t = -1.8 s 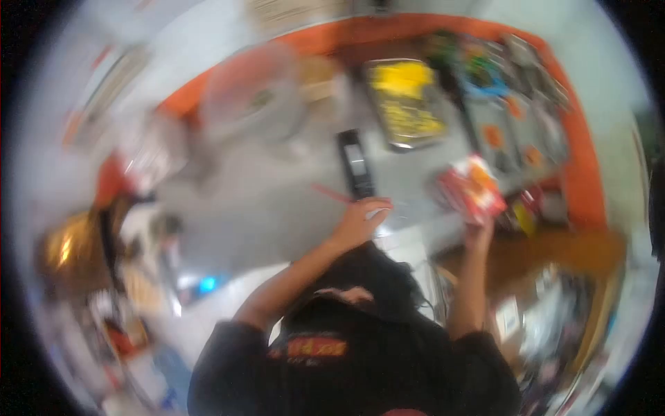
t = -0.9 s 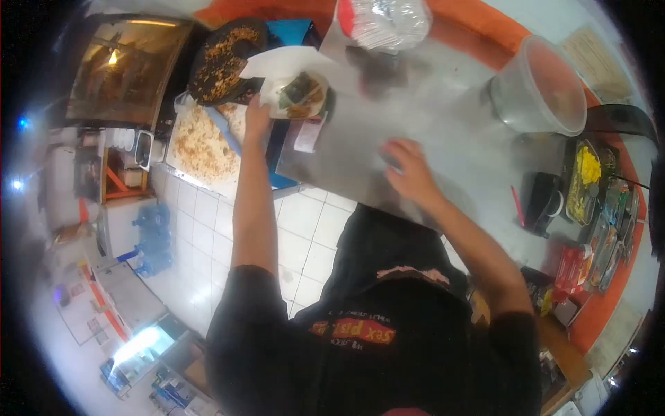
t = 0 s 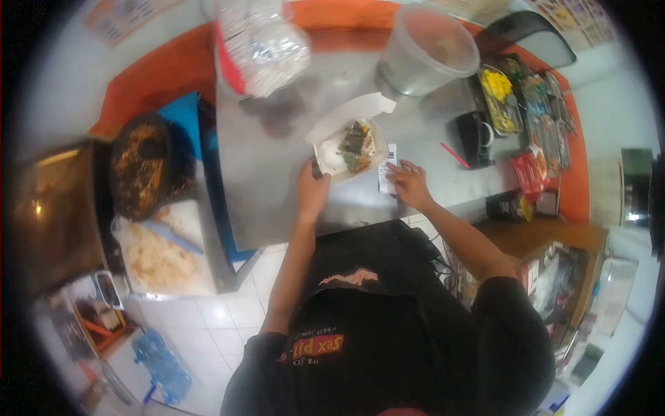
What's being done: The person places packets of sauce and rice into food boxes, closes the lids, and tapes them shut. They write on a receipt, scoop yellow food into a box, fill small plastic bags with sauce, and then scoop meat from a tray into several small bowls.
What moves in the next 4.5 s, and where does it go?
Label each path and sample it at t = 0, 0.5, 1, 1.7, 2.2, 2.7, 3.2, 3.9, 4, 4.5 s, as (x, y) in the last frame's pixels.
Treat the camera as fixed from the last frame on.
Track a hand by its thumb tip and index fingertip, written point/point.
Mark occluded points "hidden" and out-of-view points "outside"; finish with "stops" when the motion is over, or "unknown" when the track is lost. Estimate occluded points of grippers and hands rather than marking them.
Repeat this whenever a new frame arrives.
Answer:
red and orange printed food box: (349, 144) (421, 134) (409, 137) (400, 139) (402, 139) (394, 140) (396, 141) (402, 136) stops
white paper receipt: (388, 168) (420, 162) stops
left hand: (326, 174)/(311, 159) (354, 133)/(345, 113) (359, 158)/(349, 155) (353, 159)/(344, 152) (366, 177)/(357, 148) (362, 174)/(356, 154) (387, 170)/(384, 145) (391, 162)/(393, 135) (392, 163)/(395, 135) (398, 161)/(397, 134)
right hand: (397, 185)/(390, 180) (427, 115)/(431, 103) (407, 145)/(409, 139) (402, 149)/(411, 147) (405, 166)/(403, 132) (403, 163)/(398, 138) (406, 162)/(400, 151) (497, 154)/(499, 149) (497, 165)/(499, 161) (436, 165)/(435, 162)

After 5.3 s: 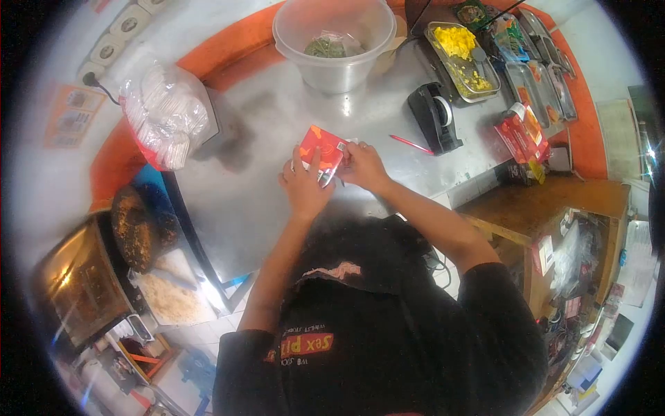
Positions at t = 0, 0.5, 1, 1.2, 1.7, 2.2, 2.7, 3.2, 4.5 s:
red and orange printed food box: (318, 156) (319, 157) (316, 164) (316, 164) (316, 164) (313, 166) (331, 151) (352, 155) (352, 155)
white paper receipt: (351, 173) (351, 173) (351, 173) (356, 160) (356, 145) (313, 170) (332, 157) (359, 161) hidden
left hand: (329, 180)/(319, 150) (329, 166)/(317, 150) (359, 192)/(346, 176) (359, 184)/(346, 175) (345, 162)/(341, 154) (309, 184)/(304, 166) (351, 176)/(331, 153) (309, 277)/(294, 264) (234, 366)/(235, 364)
right hand: (337, 173)/(349, 161) (420, 129)/(422, 129) (460, 154)/(461, 152) (452, 154)/(452, 156) (429, 153)/(428, 154) (320, 156)/(319, 140) (354, 148)/(360, 144) (366, 126)/(376, 116) (156, 351)/(142, 344)

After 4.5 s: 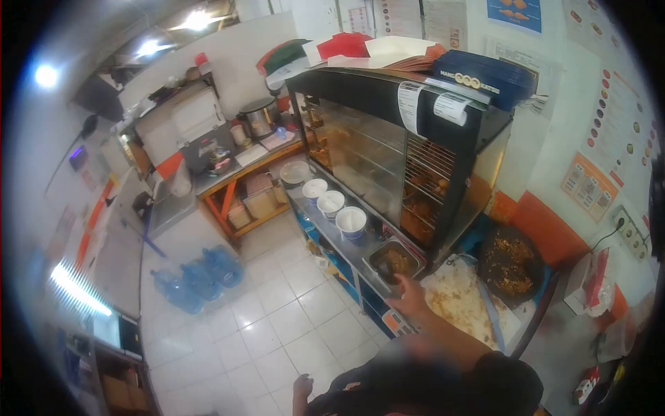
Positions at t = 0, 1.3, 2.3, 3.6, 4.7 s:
red and white Si Paman carton: hidden (270, 71) (299, 67) (290, 191) (307, 223)
left hand: (315, 380)/(311, 377) (279, 84)/(278, 72) (281, 68)/(284, 60) (265, 170)/(272, 167) (287, 244)/(293, 248)
right hand: (389, 299)/(397, 276) (401, 290)/(412, 284) (407, 292)/(417, 287) (329, 211)/(318, 211) (291, 226)/(295, 215)

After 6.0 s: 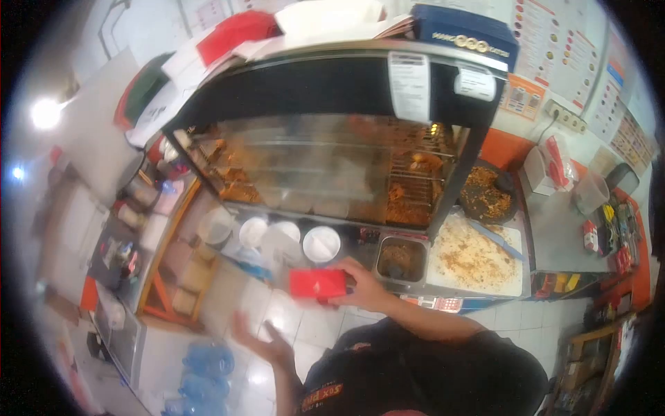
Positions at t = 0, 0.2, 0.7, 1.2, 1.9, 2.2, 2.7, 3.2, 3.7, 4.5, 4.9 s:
red and white Si Paman carton: (310, 277) (318, 314) (285, 287) (299, 273) (497, 258) (496, 253) (491, 239) stops
small dark ladle: (396, 269) (396, 269) (396, 269) (396, 269) (396, 269) (396, 269) (402, 267) (408, 264) (408, 263) (393, 270) (392, 261)
left hand: (266, 322)/(240, 313) (307, 318)/(307, 304) (280, 290)/(279, 275) (299, 279)/(302, 268) (459, 264)/(468, 233) (462, 282)/(463, 263) (362, 273)/(363, 270) (375, 279)/(377, 278) stops
right hand: (332, 296)/(329, 269) (328, 316)/(312, 302) (309, 310)/(311, 301) (319, 288)/(324, 282) (519, 288)/(507, 273) (499, 279)/(500, 272) (384, 289)/(380, 273) (411, 261)/(410, 259) (408, 268)/(406, 265) (403, 270)/(401, 270) (399, 267)/(399, 266)

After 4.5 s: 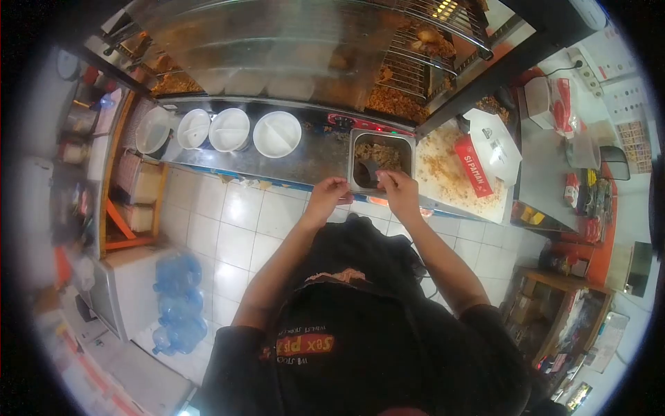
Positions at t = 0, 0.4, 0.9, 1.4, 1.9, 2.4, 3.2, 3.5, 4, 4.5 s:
steel tray of meat: (381, 161) (383, 161) (383, 162) (383, 161) (379, 163) (354, 158) (346, 156) stops
small dark ladle: (369, 172) (367, 160) (369, 162) (367, 172) (387, 158) (367, 148) (280, 132) (282, 127) (336, 134) (348, 168)
left hand: (345, 185)/(347, 182) (346, 183)/(350, 184) (345, 184)/(347, 184) (346, 184)/(347, 184) (334, 177)/(336, 175) (305, 167)/(311, 167) (257, 152)/(254, 139) (259, 153)/(254, 141) (258, 163)/(258, 160) (315, 175)/(315, 178)
right hand: (383, 176)/(379, 175) (378, 171)/(377, 168) (382, 173)/(382, 172) (383, 167)/(379, 170) (415, 155)/(406, 155) (398, 151)/(389, 150) (284, 146)/(284, 141) (285, 146)/(284, 139) (352, 150)/(346, 146) (355, 177)/(355, 177)

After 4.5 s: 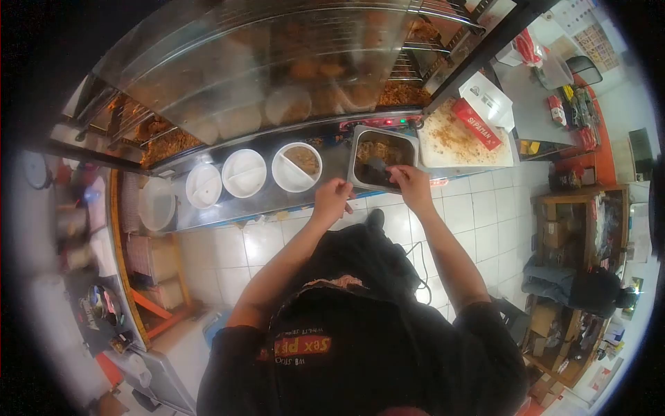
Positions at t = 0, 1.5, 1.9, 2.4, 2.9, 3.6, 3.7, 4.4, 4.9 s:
small dark ladle: (376, 167) (376, 158) (367, 168) (375, 165) (373, 168) (371, 164) (371, 166) (375, 165) (390, 157)
left hand: (352, 185)/(350, 188) (350, 183)/(349, 188) (351, 184)/(350, 190) (351, 183)/(350, 189) (351, 183)/(350, 188) (348, 184)/(349, 185) (348, 183)/(348, 184) (334, 200)/(334, 203) (327, 208)/(329, 210)
right hand: (391, 173)/(389, 174) (388, 167)/(388, 168) (377, 170)/(378, 171) (395, 159)/(388, 161) (387, 162)/(382, 166) (382, 166)/(380, 169) (383, 166)/(380, 169) (397, 159)/(390, 162) (418, 156)/(411, 155)

